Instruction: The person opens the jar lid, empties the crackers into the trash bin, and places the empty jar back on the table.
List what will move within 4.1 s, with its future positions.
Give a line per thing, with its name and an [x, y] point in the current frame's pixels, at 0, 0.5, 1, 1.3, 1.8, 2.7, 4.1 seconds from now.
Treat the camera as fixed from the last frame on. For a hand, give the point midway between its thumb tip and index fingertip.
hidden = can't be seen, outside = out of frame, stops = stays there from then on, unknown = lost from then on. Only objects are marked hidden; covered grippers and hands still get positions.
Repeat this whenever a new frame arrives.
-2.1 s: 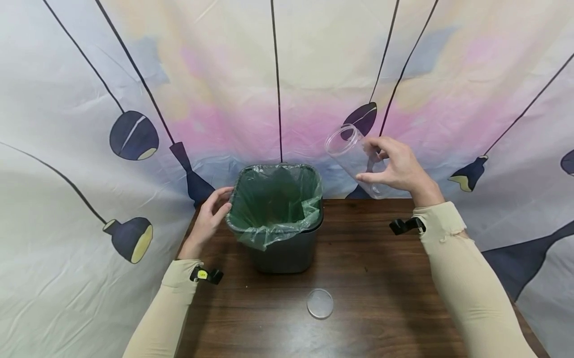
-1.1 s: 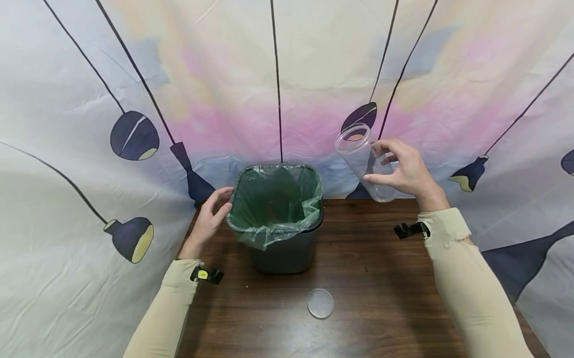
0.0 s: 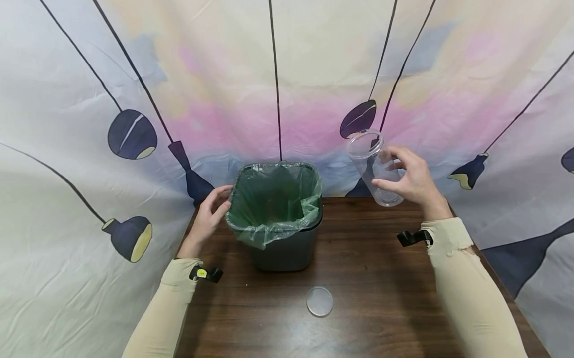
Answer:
clear plastic jar: [375, 168] [378, 173] [381, 178] [383, 181] [385, 185] [385, 191] [386, 201]
right hand: [371, 169] [374, 174] [378, 178] [379, 181] [382, 188] [381, 192] [382, 201]

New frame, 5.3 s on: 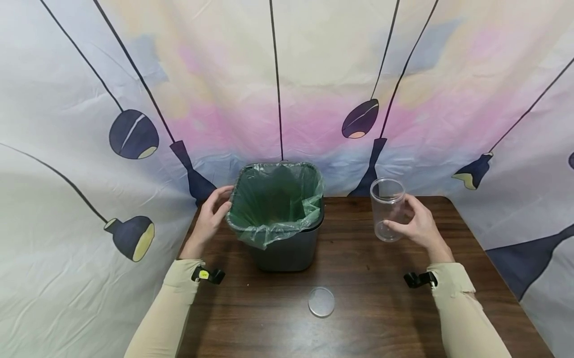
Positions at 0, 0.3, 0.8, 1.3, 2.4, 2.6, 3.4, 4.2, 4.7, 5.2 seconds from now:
clear plastic jar: [388, 210] [388, 212] [385, 218] [385, 221] [385, 226] [384, 227] [384, 229] [385, 232] [383, 234] [383, 237]
right hand: [384, 211] [383, 213] [381, 218] [381, 221] [380, 227] [380, 227] [380, 231] [380, 234] stops

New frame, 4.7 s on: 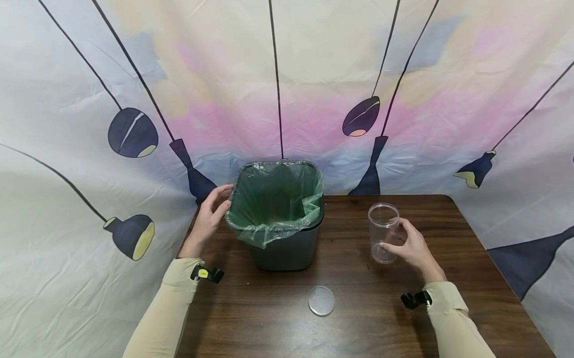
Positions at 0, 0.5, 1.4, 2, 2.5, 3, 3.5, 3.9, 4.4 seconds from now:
clear plastic jar: [384, 233] [384, 236] [383, 241] [383, 242] stops
right hand: [379, 234] [378, 236] [378, 240] [380, 242] [380, 243] stops

